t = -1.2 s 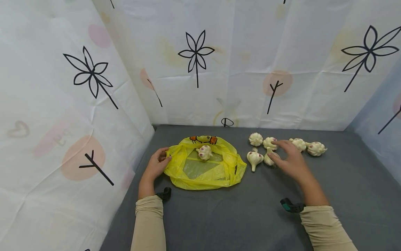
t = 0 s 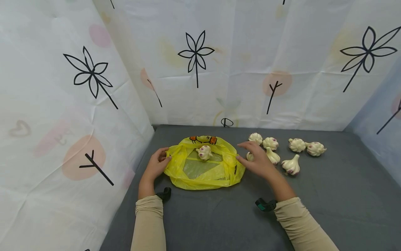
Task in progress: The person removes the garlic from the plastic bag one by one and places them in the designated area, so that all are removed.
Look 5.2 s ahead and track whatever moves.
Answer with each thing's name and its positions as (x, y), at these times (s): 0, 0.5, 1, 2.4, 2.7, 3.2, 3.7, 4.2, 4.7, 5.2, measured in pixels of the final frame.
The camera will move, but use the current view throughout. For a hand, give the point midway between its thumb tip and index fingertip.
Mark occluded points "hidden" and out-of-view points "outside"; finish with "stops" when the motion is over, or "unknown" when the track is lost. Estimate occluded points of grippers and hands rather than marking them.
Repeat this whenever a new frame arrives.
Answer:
white garlic bulb with purple streaks: (205, 153) (205, 153) (205, 153) (203, 151) (203, 152) (202, 153) (202, 152) (207, 150) (216, 148) (222, 147)
right hand: (237, 152) (228, 153) (217, 152) (201, 152) (200, 153) (200, 154) (201, 153) (206, 151) (215, 148) (222, 148)

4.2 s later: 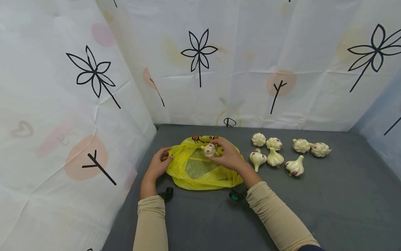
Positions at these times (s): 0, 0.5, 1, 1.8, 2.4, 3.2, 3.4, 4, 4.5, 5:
white garlic bulb with purple streaks: (210, 150) (218, 148) (225, 147) (240, 147) (259, 148) (286, 148) (294, 148) (308, 150) (314, 153) (318, 157)
right hand: (208, 151) (217, 149) (224, 149) (242, 150) (261, 150) (289, 150) (296, 150) (311, 152) (316, 156) (321, 158)

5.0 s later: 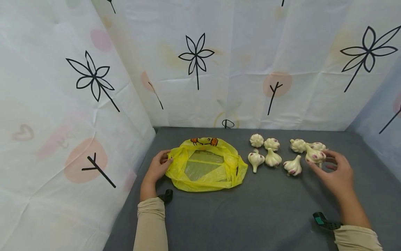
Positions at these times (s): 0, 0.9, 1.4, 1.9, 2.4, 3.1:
white garlic bulb with purple streaks: (315, 156) (317, 163) (315, 164) stops
right hand: (318, 158) (318, 163) (317, 165) (316, 166) (316, 165) (317, 160)

